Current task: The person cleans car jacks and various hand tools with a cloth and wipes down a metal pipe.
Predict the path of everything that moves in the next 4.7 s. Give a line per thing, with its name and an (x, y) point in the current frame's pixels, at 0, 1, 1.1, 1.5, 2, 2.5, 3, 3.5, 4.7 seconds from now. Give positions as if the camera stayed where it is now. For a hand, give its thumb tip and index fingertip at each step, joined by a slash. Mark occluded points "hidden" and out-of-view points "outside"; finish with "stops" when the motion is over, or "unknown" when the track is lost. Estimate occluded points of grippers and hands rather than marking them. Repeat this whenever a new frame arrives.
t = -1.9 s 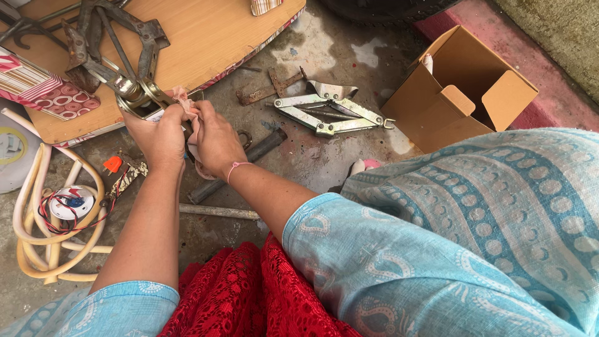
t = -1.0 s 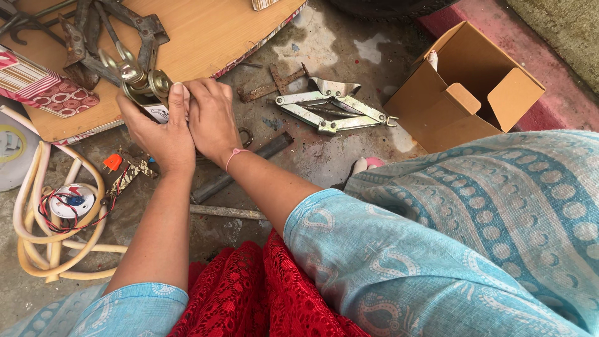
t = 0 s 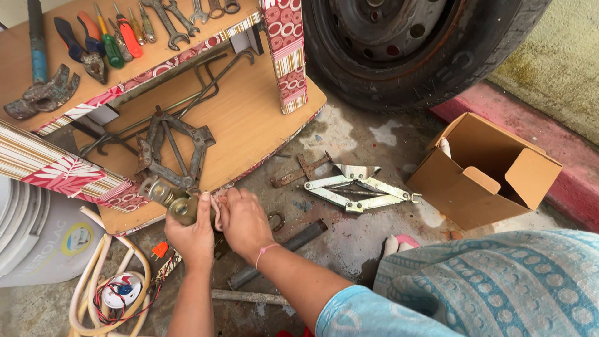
gold scissor jack: (187, 208) (170, 216) (165, 220) (160, 222) (161, 214) (166, 203) (178, 214) (193, 221) (241, 196)
pale pink cloth: (218, 208) (232, 206) (239, 203) (215, 194) (268, 220) (276, 180) (280, 142) (246, 196) (275, 227)
left hand: (204, 194)/(196, 197) (117, 191)/(125, 195) (98, 196)/(116, 200) (80, 201)/(108, 205) (53, 204)/(90, 196) (106, 183)/(133, 176) (113, 197)/(146, 196) (134, 205)/(157, 197) (212, 192)/(217, 196)
right hand: (221, 203)/(228, 201) (243, 196)/(234, 187) (255, 194)/(248, 188) (233, 201)/(225, 187) (261, 197)/(252, 205) (268, 176)/(263, 152) (286, 139)/(290, 138) (243, 197)/(241, 190) (238, 215)/(246, 209)

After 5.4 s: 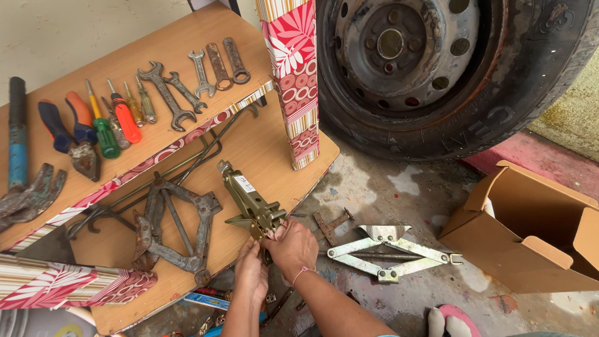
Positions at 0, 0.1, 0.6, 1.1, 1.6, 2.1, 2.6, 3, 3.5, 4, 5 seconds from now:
gold scissor jack: (257, 213) (253, 209) (245, 205) (244, 198) (246, 190) (232, 173) (234, 179) (234, 179) (234, 179) (234, 179) (219, 182)
rusty dark scissor jack: (177, 226) (177, 226) (177, 226) (177, 226) (177, 226) (177, 226) (165, 216) (167, 219) (167, 208) (158, 221) (160, 226)
pale pink cloth: (278, 232) (271, 225) (262, 221) (279, 244) (270, 225) (253, 195) (199, 236) (211, 253) (196, 233) (183, 218) (229, 215)
left hand: (256, 241)/(259, 231) (255, 239)/(261, 229) (247, 230)/(259, 222) (240, 229)/(250, 221) (247, 227)/(240, 215) (213, 232)/(195, 219) (207, 253)/(175, 237) (198, 252)/(190, 239) (194, 239)/(184, 225) (174, 237)/(175, 229) (188, 253)/(165, 234)
right hand: (261, 242)/(283, 232) (259, 236)/(279, 226) (252, 227)/(268, 216) (267, 253)/(285, 219) (264, 234)/(269, 209) (253, 207)/(259, 188) (213, 249)/(204, 224) (200, 242)/(205, 237) (179, 228)/(186, 215) (178, 222)/(181, 202) (230, 239)/(238, 199)

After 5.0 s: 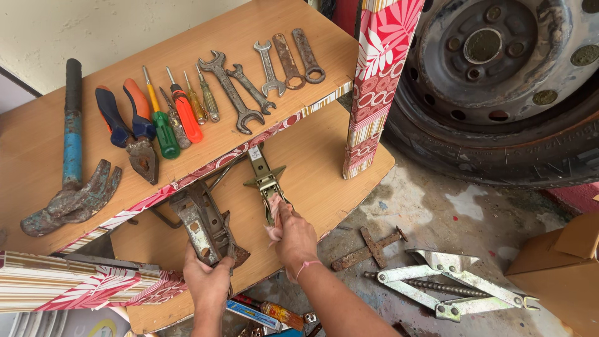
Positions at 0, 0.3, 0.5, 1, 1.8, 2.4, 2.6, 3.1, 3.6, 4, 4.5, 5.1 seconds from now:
gold scissor jack: (267, 184) (250, 198) (237, 190) (228, 185) (229, 187) (245, 200) stops
rusty dark scissor jack: (206, 225) (203, 225) (198, 223) (196, 223) (191, 219) (213, 238) stops
silver scissor jack: (447, 285) (447, 285) (447, 285) (447, 285) (447, 285) (447, 285) (447, 285) (447, 285) (447, 285) (447, 285) (442, 277) (429, 288)
pale pink cloth: (274, 220) (261, 236) (248, 220) (240, 217) (245, 227) (299, 251) (322, 252) (333, 275) (381, 276) (383, 274) (377, 282) (371, 283)
left hand: (231, 257)/(209, 234) (231, 257)/(206, 236) (229, 257)/(205, 237) (224, 253)/(202, 235) (215, 254)/(164, 237) (272, 267)/(239, 231) (299, 277)/(274, 242) (325, 291)/(324, 266) (360, 293)/(356, 255) (364, 288)/(360, 253) (361, 288)/(356, 253) (361, 287)/(352, 253)
right hand: (274, 246)/(284, 203) (264, 262)/(269, 219) (251, 242)/(257, 206) (239, 237)/(249, 207) (252, 247)/(256, 211) (311, 267)/(304, 233) (333, 266)/(328, 234) (337, 293)/(345, 263) (381, 288)/(391, 267) (382, 285)/(393, 272) (380, 295)/(392, 283) (371, 282)/(385, 283)

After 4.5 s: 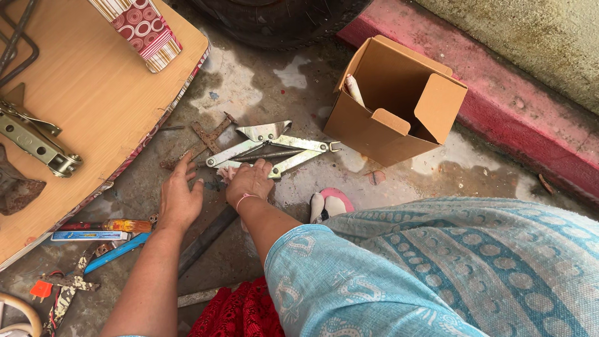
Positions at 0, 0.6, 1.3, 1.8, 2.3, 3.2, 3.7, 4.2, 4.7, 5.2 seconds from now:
silver scissor jack: (271, 151) (262, 164) (179, 167) (27, 183) (28, 200) (14, 201) outside (84, 243) (69, 225) (58, 232)
pale pink cloth: (227, 175) (222, 178) (176, 184) (78, 191) (83, 207) (3, 165) (10, 205) (151, 181) (163, 191) (84, 195)
left hand: (198, 183)/(187, 152) (198, 182)/(185, 153) (148, 143)/(150, 147) (49, 164)/(25, 165) (47, 178)/(26, 191) (55, 191)/(24, 163) (31, 201)/(7, 185) (66, 191)/(28, 187) (39, 171)/(42, 192) (45, 180)/(50, 192)
right hand: (230, 186)/(244, 173) (218, 176)/(239, 175) (148, 174)/(172, 155) (82, 210)/(77, 182) (93, 228)/(87, 199) (48, 164)/(9, 149) (77, 222)/(35, 202) (179, 160)/(173, 143) (179, 195)/(179, 172) (129, 215)/(100, 191)

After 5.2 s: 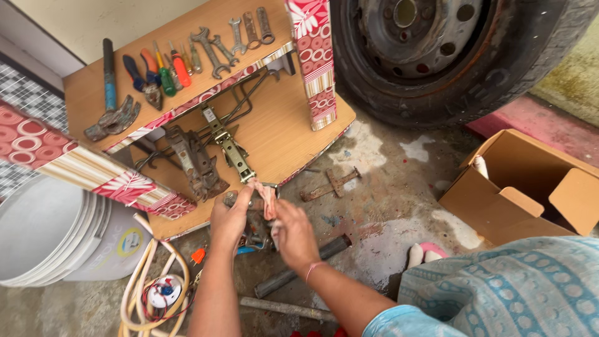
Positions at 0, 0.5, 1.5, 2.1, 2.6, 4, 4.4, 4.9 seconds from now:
silver scissor jack: (255, 217) (257, 208) (258, 212) (258, 211) (257, 205) (252, 214) (243, 214) (244, 218)
pale pink cloth: (267, 199) (263, 201) (288, 226) (249, 183) (279, 168) (259, 222) (267, 188) (271, 173)
left hand: (251, 185)/(241, 193) (250, 187)/(250, 183) (261, 196)/(262, 186) (257, 183)/(239, 176) (257, 179)/(246, 186) (240, 185)/(236, 174) (238, 180)/(237, 169) (246, 178)/(236, 166)
right hand: (286, 221)/(275, 200) (270, 220)/(262, 210) (286, 200)/(275, 201) (272, 207)/(270, 201) (275, 197)/(268, 178) (270, 212)/(261, 207) (257, 201)/(254, 187) (253, 187)/(255, 174)

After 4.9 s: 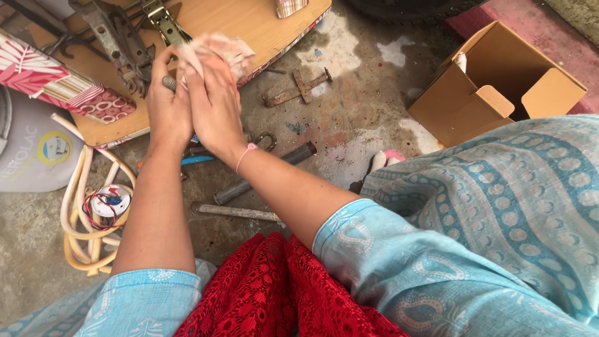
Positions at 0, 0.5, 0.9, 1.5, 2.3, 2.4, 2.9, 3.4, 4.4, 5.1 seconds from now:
silver scissor jack: (189, 117) (208, 127) (197, 111) (204, 107) (230, 108) (224, 109) (198, 117) (185, 114) (193, 118) (208, 124)
pale pink cloth: (217, 56) (229, 56) (214, 104) (231, 138) (266, 124) (261, 114) (223, 114) (212, 98) (201, 84) (227, 62)
left hand: (184, 62)/(170, 47) (213, 92)/(165, 33) (193, 99)/(127, 58) (191, 64)/(168, 37) (225, 104)/(198, 77) (219, 100)/(200, 87) (205, 89)/(196, 98) (196, 83)/(188, 93) (200, 88)/(192, 79) (201, 86)/(168, 70)
right hand: (195, 74)/(196, 57) (243, 36)/(246, 30) (216, 92)/(207, 87) (233, 106)/(225, 106) (282, 111)/(287, 110) (285, 98)/(285, 99) (233, 101)/(238, 84) (210, 109)/(220, 91) (219, 83)/(208, 74) (251, 55)/(241, 36)

